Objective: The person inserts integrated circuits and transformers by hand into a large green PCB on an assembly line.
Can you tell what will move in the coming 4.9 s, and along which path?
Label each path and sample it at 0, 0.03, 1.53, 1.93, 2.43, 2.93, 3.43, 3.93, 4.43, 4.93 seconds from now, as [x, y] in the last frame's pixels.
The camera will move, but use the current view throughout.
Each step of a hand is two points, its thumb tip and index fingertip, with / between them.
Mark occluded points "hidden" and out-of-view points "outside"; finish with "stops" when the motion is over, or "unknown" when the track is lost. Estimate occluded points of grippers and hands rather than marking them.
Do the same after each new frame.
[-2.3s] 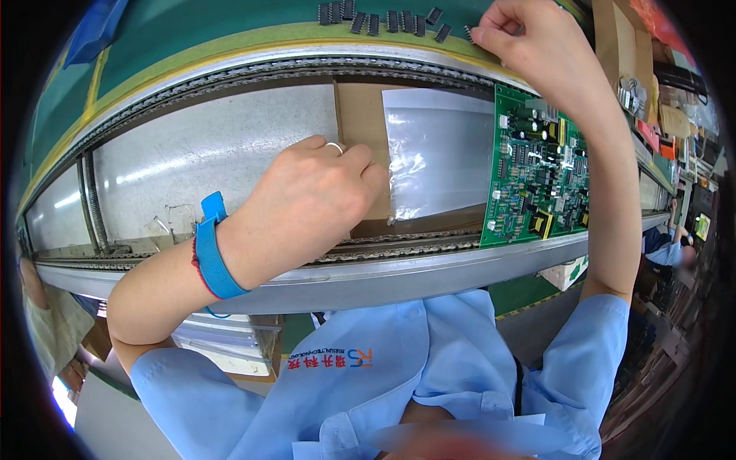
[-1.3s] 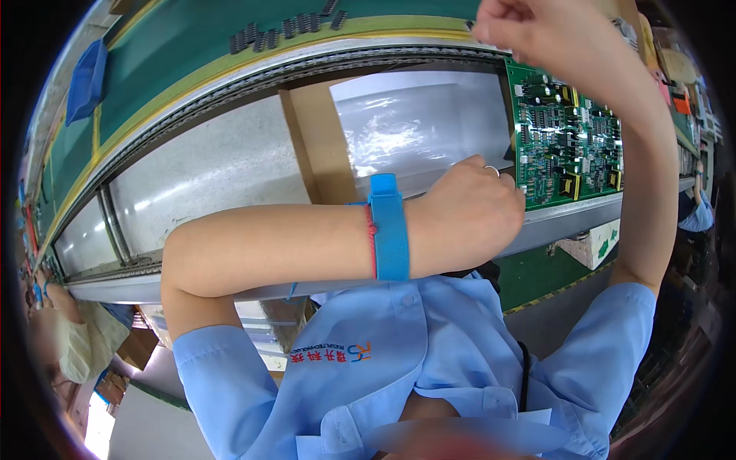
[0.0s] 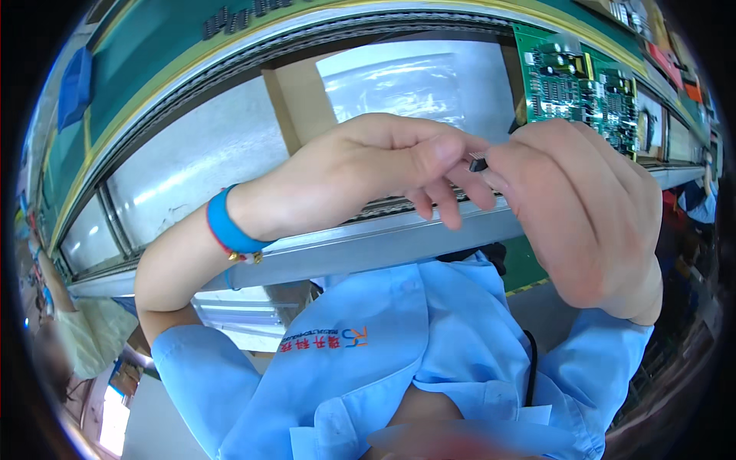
black integrated circuit chip: [478, 164] [469, 167] [562, 173] [562, 171] [561, 174] [561, 173] [555, 169] [560, 166] hidden hidden
left hand: [451, 137]/[471, 155] [451, 132]/[476, 161] [300, 117]/[340, 151] [260, 133]/[309, 157] [260, 143]/[307, 164] [262, 140]/[308, 160] [259, 146]/[305, 162] [373, 176]/[378, 156] [552, 169]/[555, 161] [543, 163]/[560, 162]
right hand: [514, 175]/[517, 155] [507, 180]/[509, 156] [570, 173]/[574, 171] [570, 172]/[572, 172] [565, 175]/[569, 176] [565, 174]/[570, 174] [566, 169]/[570, 170] [601, 182]/[604, 164] [630, 194]/[619, 153] [620, 180]/[616, 150]

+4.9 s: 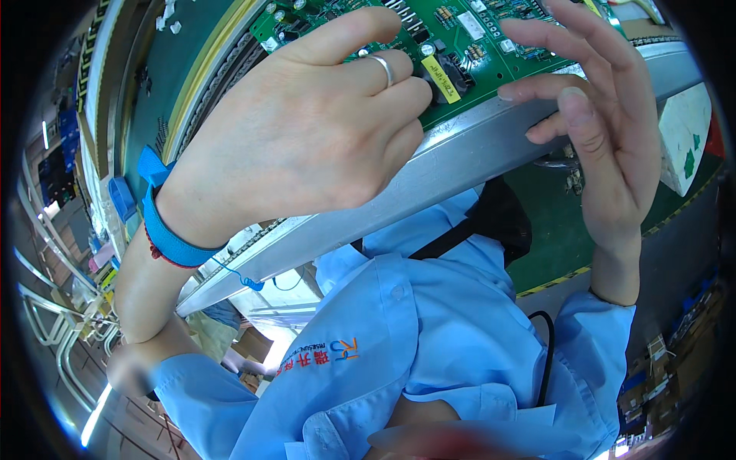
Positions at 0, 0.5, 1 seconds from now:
right hand: [552, 65]/[551, 16] [456, 137]/[405, 91] [519, 135]/[485, 85]

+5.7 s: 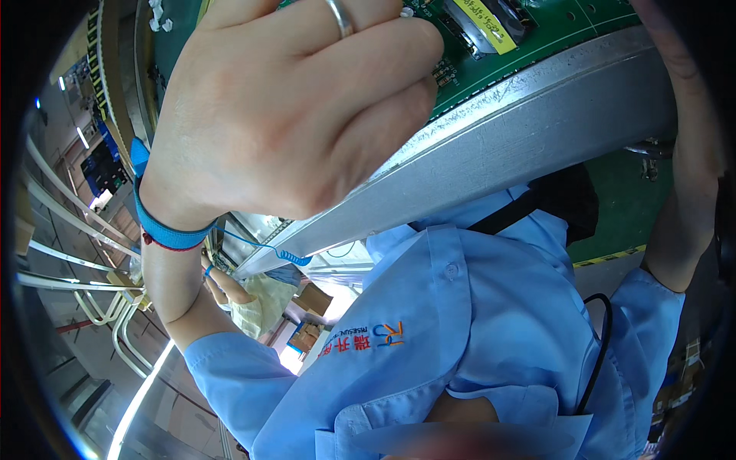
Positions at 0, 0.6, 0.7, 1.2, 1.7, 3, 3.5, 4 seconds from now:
black integrated circuit chip: hidden [369, 177] [383, 204] [372, 221] [393, 202] [400, 196] [406, 195] [395, 200]
left hand: [367, 108]/[413, 65] [347, 196]/[360, 151] [354, 211]/[374, 167] [361, 251]/[361, 201] [379, 207]/[361, 199] [374, 220]/[376, 206] [375, 219]/[378, 206] [371, 220]/[373, 203]

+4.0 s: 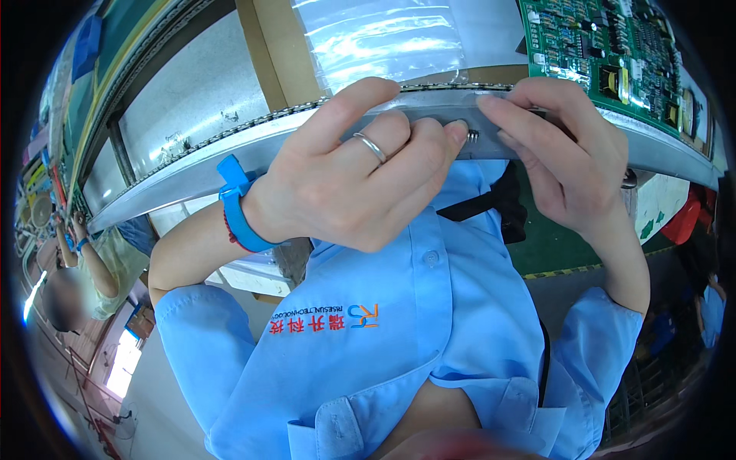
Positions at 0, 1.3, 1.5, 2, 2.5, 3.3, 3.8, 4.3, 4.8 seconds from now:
black integrated circuit chip: [471, 136] [522, 138] [536, 133] [593, 100] [597, 107] [593, 110] stops
left hand: [402, 152]/[448, 127] [498, 147]/[515, 120] [514, 139]/[533, 110] [371, 98]/[417, 47] [273, 125]/[295, 78] [275, 130]/[297, 85] stops
right hand: [505, 137]/[487, 110] [526, 150]/[542, 138] [538, 148]/[553, 138] [597, 98]/[607, 100] [596, 98]/[608, 102] [597, 97]/[605, 100] [599, 99]/[606, 96] [600, 100]/[606, 99] [606, 96]/[610, 95]

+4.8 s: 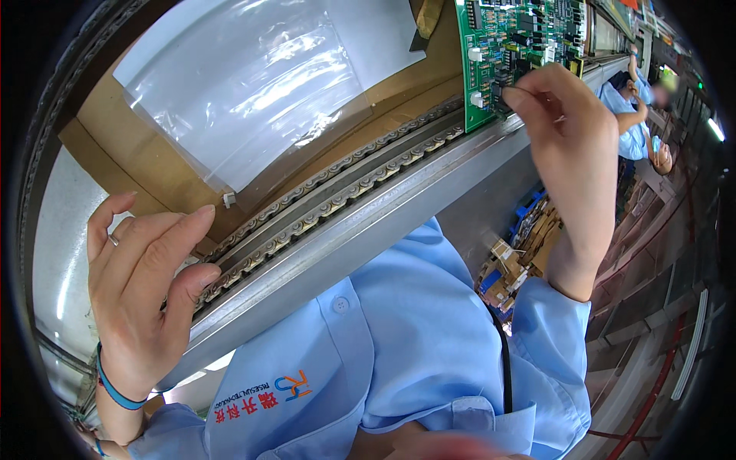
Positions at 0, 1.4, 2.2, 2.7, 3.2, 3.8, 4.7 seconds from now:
black integrated circuit chip: [499, 95] [539, 75] [539, 75] [539, 75] [539, 75] hidden hidden
green PCB with yellow transformers: [529, 38] [529, 38] [529, 38] [529, 38] [581, 52] [597, 33] [626, 58]
left hand: [202, 271]/[198, 214] [98, 193]/[90, 165] [129, 194]/[130, 167] [127, 193]/[129, 174] [129, 180]/[130, 162] unknown
right hand: [525, 93]/[528, 90] [442, 152]/[446, 124] [479, 103]/[498, 86] [488, 106]/[505, 105] [503, 103]/[514, 104] [558, 50]/[556, 38] [535, 104]/[567, 86]

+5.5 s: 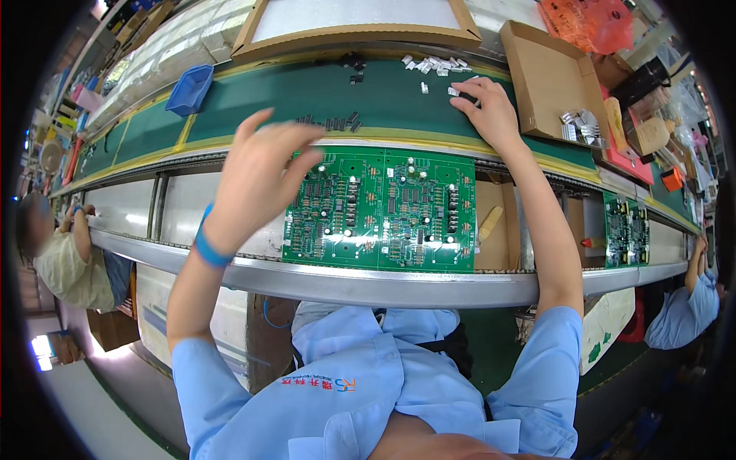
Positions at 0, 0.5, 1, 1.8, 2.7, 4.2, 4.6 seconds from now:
white plastic connector: [453, 91] [477, 95] [484, 185] [471, 189] stops
white plastic connector: [424, 87] [417, 87] [409, 86] [397, 123] [383, 180] stops
white plastic connector: [476, 99] [476, 99] [476, 99] [476, 99] hidden [480, 231] [472, 226]
left hand: [319, 153]/[324, 135] [433, 89]/[425, 82] [404, 86]/[399, 80] [388, 131]/[387, 118] [376, 164]/[379, 147] [362, 208]/[368, 200] [352, 226]/[360, 204]
right hand: [458, 101]/[458, 85] [476, 96]/[475, 89] [482, 178]/[474, 169] [470, 185]/[474, 172] [474, 100]/[477, 98] [479, 226]/[476, 223] [472, 231]/[476, 223]

